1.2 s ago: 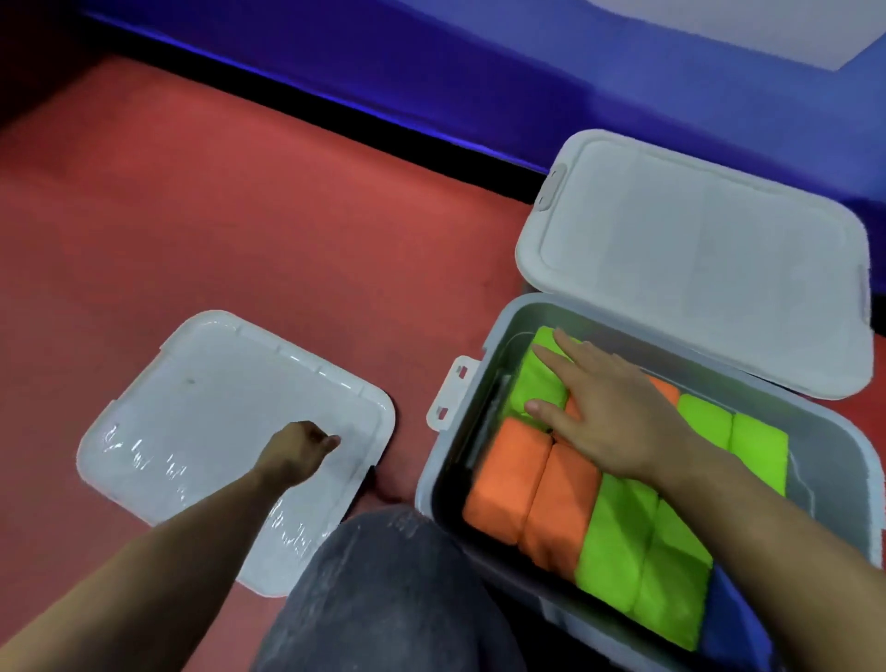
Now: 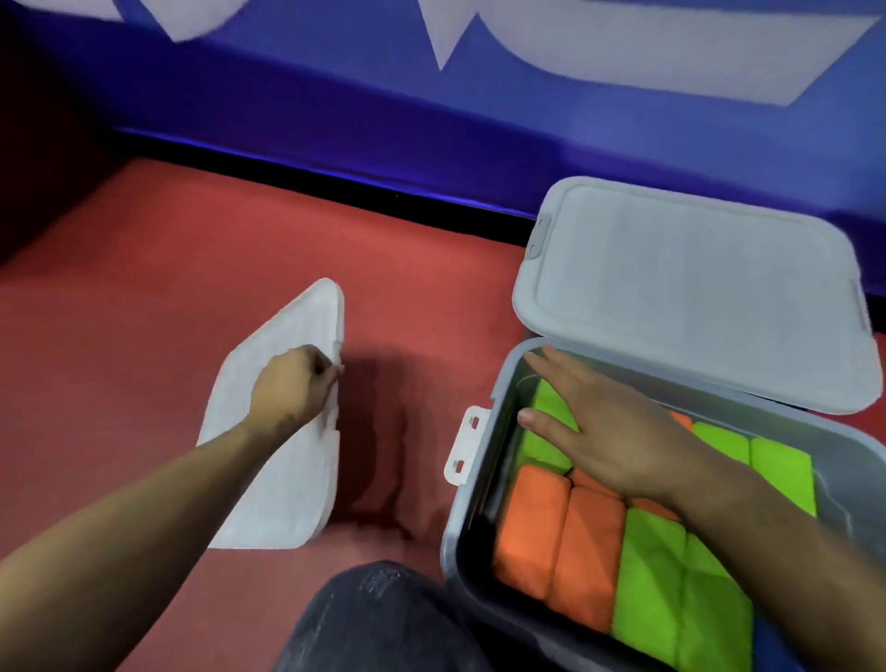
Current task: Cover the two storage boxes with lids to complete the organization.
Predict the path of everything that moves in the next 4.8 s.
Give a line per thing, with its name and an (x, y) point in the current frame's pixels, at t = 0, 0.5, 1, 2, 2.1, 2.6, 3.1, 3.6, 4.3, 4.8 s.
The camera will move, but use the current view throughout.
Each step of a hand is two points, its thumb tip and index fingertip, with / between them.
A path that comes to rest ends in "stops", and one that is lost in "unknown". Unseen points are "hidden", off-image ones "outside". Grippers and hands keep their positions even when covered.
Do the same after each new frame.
white plastic storage box lid: (277, 432) (365, 204) (502, 69) (721, 423) (723, 458) (693, 529) stops
left hand: (337, 362)/(327, 377) (279, 75)/(279, 107) outside (470, 289)/(475, 313) (488, 354)/(495, 360) (478, 473)/(467, 439) (482, 465)/(470, 432) (486, 464)/(474, 431) (490, 452)/(463, 454) (491, 457)/(475, 434)
right hand: (522, 412)/(525, 347) (720, 430)/(718, 335) outside outside outside (845, 648)/outside (848, 652)/outside (842, 656)/outside (822, 622)/outside (821, 620)/outside

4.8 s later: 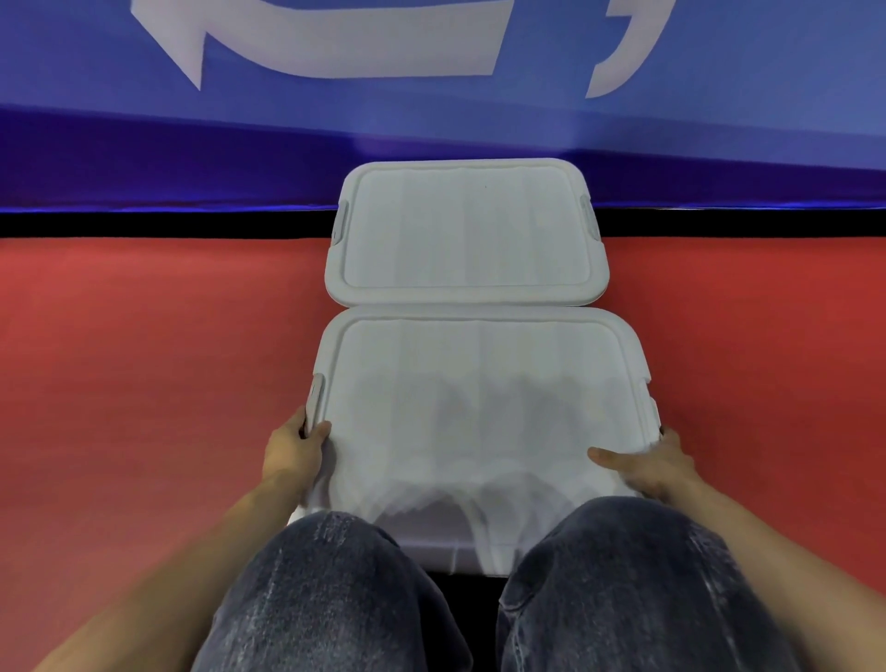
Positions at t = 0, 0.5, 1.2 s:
left hand: (322, 425)/(310, 411) (364, 435)/(305, 429) (363, 434)/(306, 427)
right hand: (585, 455)/(664, 433) (592, 446)/(675, 417) (579, 429)/(662, 401)

